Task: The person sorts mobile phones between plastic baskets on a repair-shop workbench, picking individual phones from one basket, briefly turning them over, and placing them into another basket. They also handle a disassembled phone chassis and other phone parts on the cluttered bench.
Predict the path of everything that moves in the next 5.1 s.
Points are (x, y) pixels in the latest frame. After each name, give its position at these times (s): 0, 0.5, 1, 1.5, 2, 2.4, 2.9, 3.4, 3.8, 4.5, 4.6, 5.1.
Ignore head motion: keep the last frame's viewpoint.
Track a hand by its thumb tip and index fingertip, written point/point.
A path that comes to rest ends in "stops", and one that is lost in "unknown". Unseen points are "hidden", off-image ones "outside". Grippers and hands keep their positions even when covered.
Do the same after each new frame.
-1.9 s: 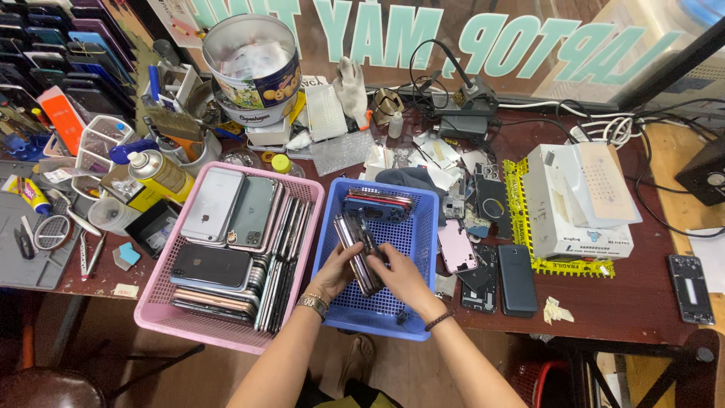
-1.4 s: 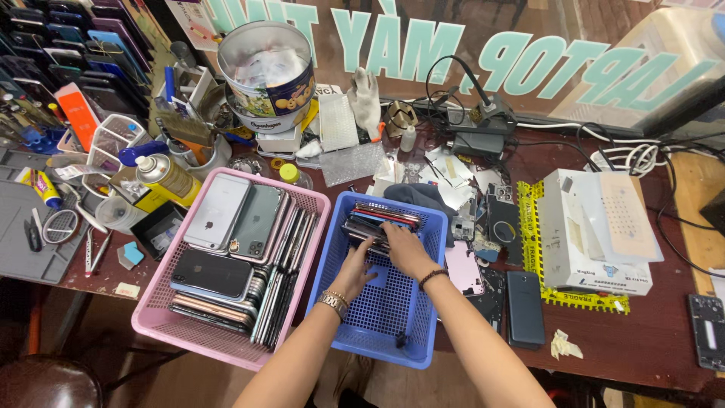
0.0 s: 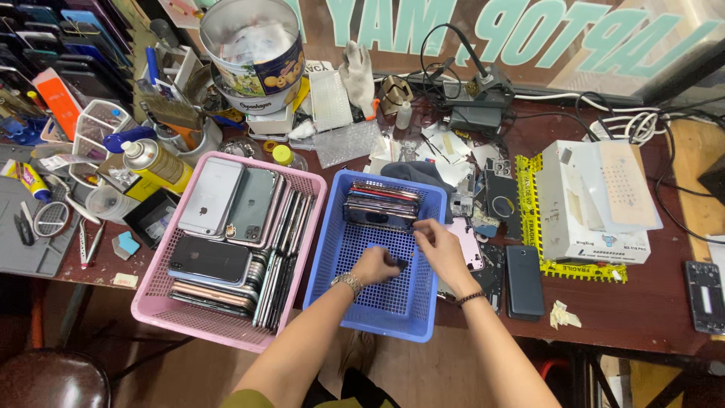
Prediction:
small black phone part: (395, 262) (394, 252) (392, 239) stops
pink basket of phones: (231, 250) (231, 250) (251, 247) (247, 255) (224, 249) stops
blue plastic basket: (376, 255) (376, 255) (376, 255) (376, 255) (376, 255) (369, 247) (359, 250) stops
pink phone back cover: (466, 244) (466, 244) (466, 244) (466, 244) (466, 244) (466, 244) (451, 237) (450, 236) (462, 245) stops
dark grey cloth: (415, 175) (415, 175) (415, 175) (415, 175) (415, 175) (415, 175) (415, 175) (415, 191) (444, 166) (555, 232) (562, 248) (553, 276)
grey metal plate with tape strip: hidden hidden hidden hidden hidden hidden hidden hidden (507, 130) (507, 130) (484, 153) (467, 160)
left hand: (398, 273)/(392, 267) (325, 211)/(325, 206) (208, 226)/(206, 222) (208, 224)/(209, 224) (292, 212)/(279, 189) (357, 238)/(355, 223) (394, 218)/(386, 194) (394, 175)/(386, 168) (418, 153)/(413, 148) (426, 195)/(416, 186) (421, 190)/(402, 185) (410, 186)/(409, 186)
right hand: (416, 234)/(416, 226) (368, 223)/(373, 216) (335, 235)/(355, 198) (345, 232)/(358, 201) (406, 223)/(425, 207) (420, 265)/(431, 243) (437, 236)/(446, 223) (431, 246)/(432, 236) (464, 192)/(469, 182) (558, 203)/(547, 203) (542, 219)/(542, 220) (484, 253)/(497, 238)

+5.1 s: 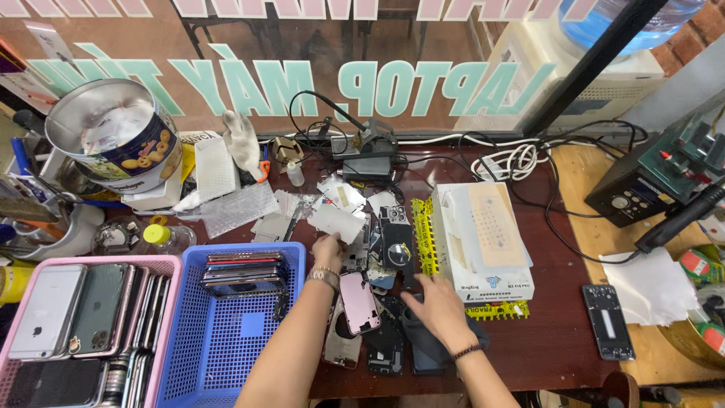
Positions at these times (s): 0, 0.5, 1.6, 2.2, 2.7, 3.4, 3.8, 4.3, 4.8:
grey metal plate with tape strip: (336, 222) (299, 210) (337, 265) (270, 289) (244, 285) (250, 284) (244, 296) stops
shiny silver backing plates: (343, 194) (343, 194) (343, 194) (343, 194) (343, 194) (343, 194) (344, 208) (341, 220) (354, 217)
left hand: (340, 231)/(339, 231) (321, 242)/(320, 244) (340, 260)/(339, 250) (301, 278)/(302, 270) (270, 292)/(268, 284) (281, 262)/(242, 255) (340, 230)/(335, 224) (334, 243)/(338, 245) (339, 234)/(342, 233)
right hand: (403, 298)/(417, 280) (356, 212)/(371, 201) (370, 263)/(367, 253) (321, 267)/(321, 258) (284, 286)/(275, 270) (321, 232)/(327, 227) (364, 216)/(381, 206) (355, 228)/(361, 228) (373, 234)/(370, 232)

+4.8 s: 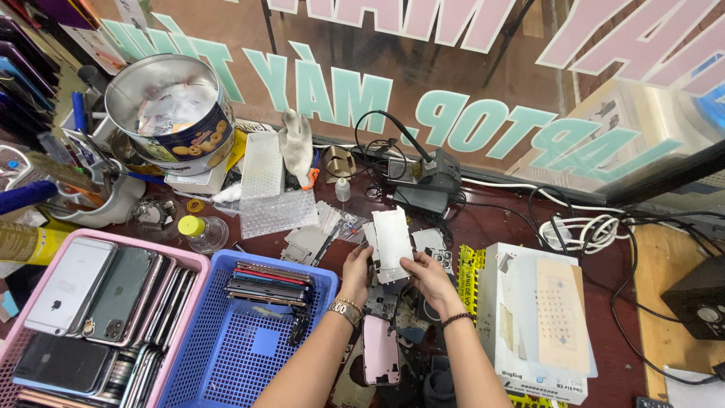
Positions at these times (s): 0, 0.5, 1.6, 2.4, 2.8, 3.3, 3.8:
pink phone back cover: (381, 350) (381, 350) (381, 350) (381, 350) (381, 350) (382, 339) (296, 367)
shiny silver backing plates: (391, 243) (393, 248) (275, 301) (258, 317) stops
silver phone chassis: (382, 301) (382, 301) (382, 301) (399, 267) (395, 268) (373, 254) (330, 291)
left hand: (368, 249)/(370, 248) (369, 249)/(375, 244) (276, 289)/(291, 288) (361, 265)/(365, 258) (378, 271)/(373, 271) (364, 258)/(368, 254) (330, 291)/(339, 272)
right hand: (404, 260)/(402, 256) (410, 263)/(413, 260) (313, 301)/(314, 279) (419, 272)/(428, 272) (402, 284)/(413, 280) (396, 329)/(412, 318) (353, 293)/(361, 285)

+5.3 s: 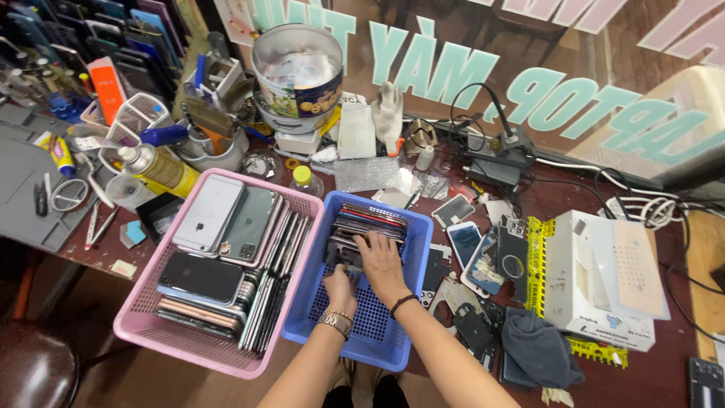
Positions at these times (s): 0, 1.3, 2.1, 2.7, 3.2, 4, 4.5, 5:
black phone panel with ring: (512, 262) (485, 260) (484, 253) (485, 259) (500, 213) (353, 271) (363, 272) (357, 273)
left hand: (345, 264)/(346, 265) (455, 257)/(448, 251) (454, 249)/(453, 241) (455, 251)/(452, 247) (411, 213)/(415, 207) (345, 277)/(346, 278) stops
right hand: (367, 254)/(357, 235) (472, 279)/(484, 277) (479, 268)/(493, 265) (480, 273)/(482, 268) (490, 234)/(491, 221) (369, 275)/(359, 254) (400, 246)/(402, 236) (367, 277)/(375, 249)

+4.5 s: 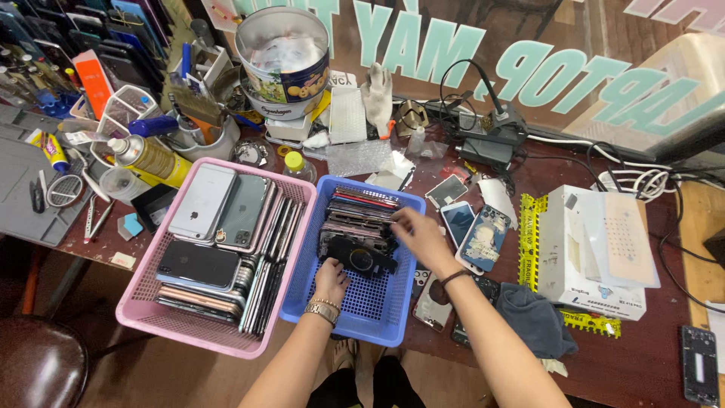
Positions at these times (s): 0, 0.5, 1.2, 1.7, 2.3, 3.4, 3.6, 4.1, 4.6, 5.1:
black phone panel with ring: (361, 257) (354, 258) (352, 248) (343, 244) (343, 244) (343, 244) (343, 244) (346, 244) (368, 248) (371, 251)
worn blue and cream phone back covers: (485, 238) (485, 238) (485, 238) (472, 242) (460, 246) (420, 207) (386, 221) (357, 232) (393, 214) (418, 211)
left hand: (336, 259)/(341, 260) (339, 262)/(342, 265) (345, 255)/(344, 252) (419, 222)/(417, 208) (440, 242)/(436, 242) (377, 212)/(382, 210) (361, 221)/(367, 217) (336, 248)/(341, 246) (355, 246)/(349, 224) (353, 241)/(361, 223)
right hand: (395, 229)/(397, 219) (364, 261)/(371, 233) (364, 248)/(361, 222) (480, 217)/(493, 217) (462, 261)/(465, 255) (451, 218)/(449, 204) (407, 226)/(404, 215) (381, 231)/(382, 220) (418, 217)/(421, 206) (437, 218)/(442, 207)

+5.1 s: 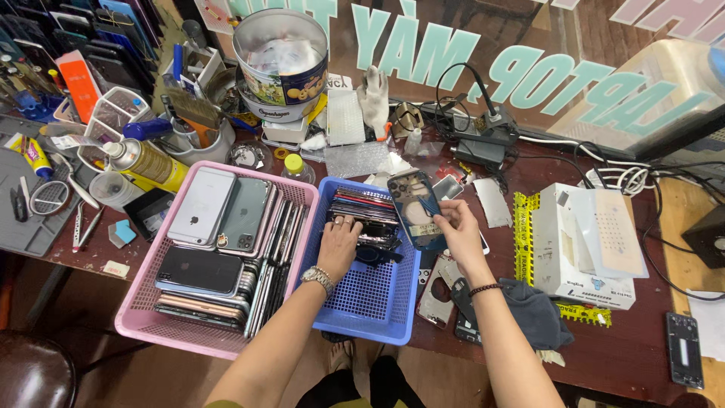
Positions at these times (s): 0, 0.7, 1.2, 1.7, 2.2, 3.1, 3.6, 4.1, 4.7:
black phone panel with ring: (372, 253) (369, 254) (353, 253) stops
worn blue and cream phone back covers: (418, 211) (362, 219) hidden hidden hidden hidden hidden hidden hidden
white smartphone: (481, 243) (481, 243) (448, 229) (473, 209) (396, 221) (394, 248) hidden hidden hidden
small dark screen with white edge: (447, 188) (447, 188) (447, 188) (447, 188) (447, 188) (447, 188) (440, 193) (436, 197) (444, 188)
left hand: (351, 243)/(358, 225) (347, 252)/(352, 231) (424, 228)/(424, 218) (419, 218)/(419, 214) (391, 210)/(382, 209) (392, 223)/(387, 217) (418, 220)/(414, 207) (417, 224)/(399, 198) (422, 204)/(417, 205)
right hand: (435, 218)/(438, 207) (372, 217)/(375, 207) (433, 255)/(459, 228) (487, 220)/(456, 216) (391, 235)/(400, 216) (457, 243)/(463, 240) (428, 210)/(443, 199) (457, 219)/(480, 210) (471, 215)/(471, 213)

